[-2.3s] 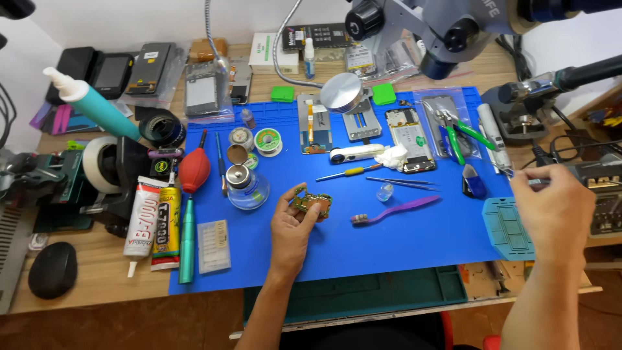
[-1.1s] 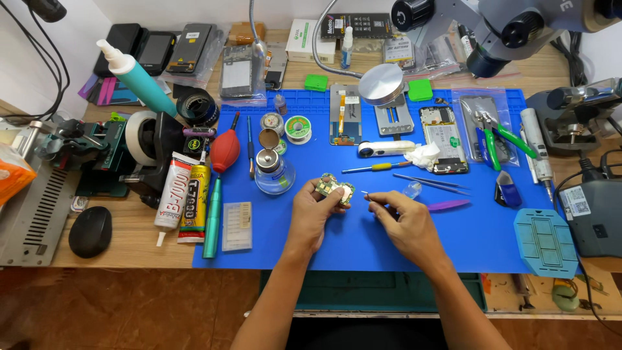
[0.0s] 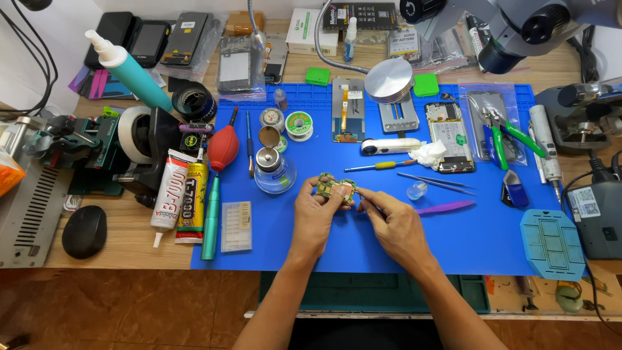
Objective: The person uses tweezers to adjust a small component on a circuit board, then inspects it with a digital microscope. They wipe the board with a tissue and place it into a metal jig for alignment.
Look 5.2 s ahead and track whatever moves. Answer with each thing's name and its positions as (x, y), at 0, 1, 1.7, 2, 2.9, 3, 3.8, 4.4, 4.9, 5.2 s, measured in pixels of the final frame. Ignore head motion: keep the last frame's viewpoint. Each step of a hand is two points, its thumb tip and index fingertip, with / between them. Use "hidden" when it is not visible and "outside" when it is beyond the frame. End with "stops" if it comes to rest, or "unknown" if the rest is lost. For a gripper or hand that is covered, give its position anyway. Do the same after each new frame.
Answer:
right hand: (364, 204)/(353, 192) (367, 204)/(356, 193) (366, 204)/(354, 191) (367, 204)/(354, 192) (367, 201)/(359, 191) (365, 199)/(359, 191) (364, 195)/(358, 192) (371, 200)/(368, 195) (365, 204)/(366, 206) (367, 202)/(368, 216)

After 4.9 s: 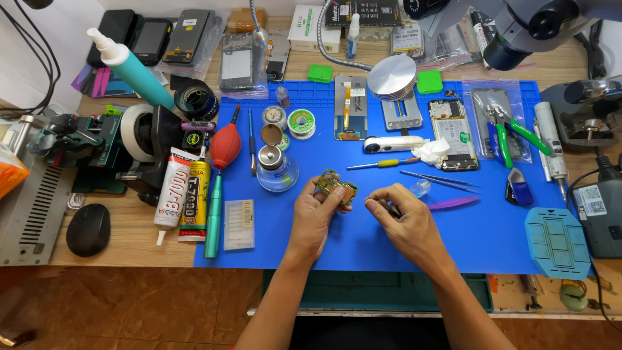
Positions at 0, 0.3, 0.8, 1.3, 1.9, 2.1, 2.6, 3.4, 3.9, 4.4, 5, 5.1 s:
left hand: (343, 188)/(334, 176) (344, 190)/(336, 176) (350, 190)/(343, 180) (350, 188)/(343, 180) (351, 189)/(345, 181) (350, 189)/(344, 182) (349, 188)/(342, 182) (346, 189)/(338, 184) (347, 191)/(341, 187) (338, 187)/(338, 177) (340, 191)/(339, 169) (338, 189)/(340, 169)
right hand: (367, 202)/(368, 205) (368, 200)/(370, 214) (367, 200)/(362, 197) (365, 198)/(360, 197) (365, 198)/(359, 198) (364, 198)/(358, 198) (361, 195)/(357, 196) (365, 198)/(367, 193) (373, 198)/(377, 205) (378, 197)/(373, 184) (366, 198)/(358, 193) (366, 199)/(358, 194)

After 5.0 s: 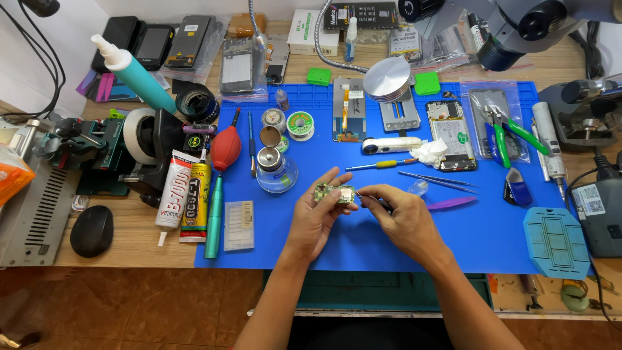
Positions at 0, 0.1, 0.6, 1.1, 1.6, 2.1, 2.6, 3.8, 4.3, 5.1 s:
silver curved tweezers: (376, 199) (376, 199) (377, 203) (377, 203) (377, 206) (376, 208) (376, 207) (397, 195) (415, 217) (403, 203)
right hand: (364, 198)/(356, 193) (364, 199)/(356, 194) (362, 204)/(355, 202) (364, 203)/(357, 202) (365, 207)/(357, 208) (363, 208)/(355, 209) (364, 208)/(356, 207) (391, 192)/(382, 189) (390, 211)/(376, 181) (373, 188)/(365, 184)

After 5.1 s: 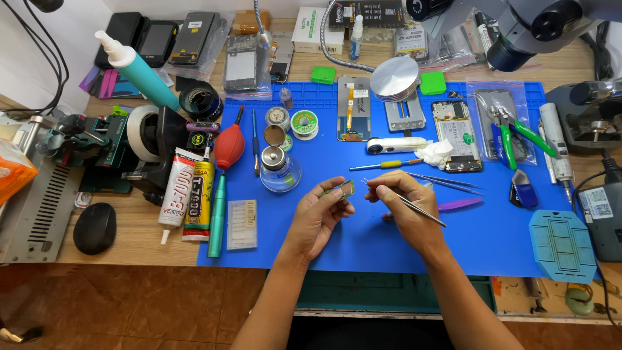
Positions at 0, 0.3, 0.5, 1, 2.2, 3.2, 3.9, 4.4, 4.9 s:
silver curved tweezers: (408, 204) (406, 204) (409, 193) (404, 188) (403, 189) (405, 189) (449, 202) (461, 227) (461, 227)
left hand: (339, 191)/(344, 179) (341, 192)/(344, 178) (341, 192)/(345, 179) (344, 194)/(345, 179) (346, 193)/(347, 178) (347, 195)/(345, 178) (341, 191)/(338, 181) (352, 198)/(343, 177) (349, 197)/(355, 177)
right hand: (378, 189)/(370, 184) (369, 193)/(370, 178) (369, 188)/(367, 175) (370, 190)/(371, 182) (368, 190)/(369, 186) (372, 191)/(373, 186) (443, 197)/(432, 198) (441, 207)/(445, 183) (451, 188)/(445, 173)

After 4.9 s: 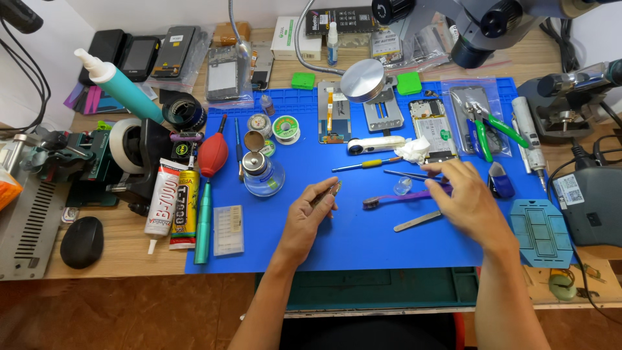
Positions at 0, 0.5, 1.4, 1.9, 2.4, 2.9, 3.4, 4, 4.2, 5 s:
small green circuit board: (328, 193) (332, 192) (342, 177) (337, 185) (334, 188) (333, 189) (332, 191) (332, 196) stops
white handheld magnifier: (376, 145) (376, 145) (411, 177) (372, 195) (371, 197) (374, 198) (401, 178) (382, 208) stops
left hand: (330, 197)/(336, 177) (339, 201)/(335, 176) (349, 191)/(345, 159) (349, 195)/(344, 165) (348, 197)/(343, 168) (346, 197)/(342, 170) (340, 196)/(345, 175) (341, 200)/(346, 181) (342, 203)/(347, 183) (343, 206)/(346, 184)
right hand: (429, 182)/(422, 169) (426, 155)/(423, 149) (414, 176)/(399, 174) (358, 208)/(374, 187) (355, 210)/(371, 187) (358, 211)/(371, 186) (392, 193)/(411, 167) (375, 220)/(386, 198) stops

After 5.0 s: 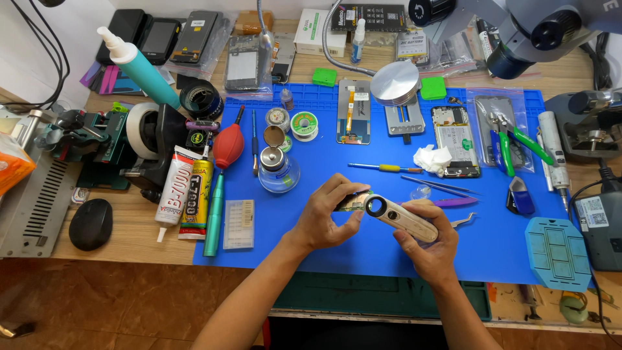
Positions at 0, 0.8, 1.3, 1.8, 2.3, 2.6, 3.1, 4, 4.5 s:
small green circuit board: (354, 201) (353, 202) (353, 202) (353, 202) (353, 202) (353, 203) (355, 202) (361, 212) (367, 190)
white handheld magnifier: (401, 218) (402, 218) (401, 218) (401, 217) (403, 217) (403, 218) (422, 209) (406, 206) (402, 210)
left hand: (363, 210)/(369, 188) (364, 211)/(368, 188) (363, 212)/(369, 189) (363, 212)/(368, 189) (363, 212)/(367, 189) (363, 212)/(369, 189) (364, 214)/(369, 187) (361, 225)/(380, 201) (369, 219)/(349, 169)
right hand: (394, 228)/(405, 207) (396, 227)/(409, 207) (393, 229)/(406, 208) (395, 228)/(408, 208) (397, 227)/(409, 207) (395, 227)/(408, 207) (415, 221)/(431, 201) (383, 209)/(384, 212) (387, 205)/(383, 214)

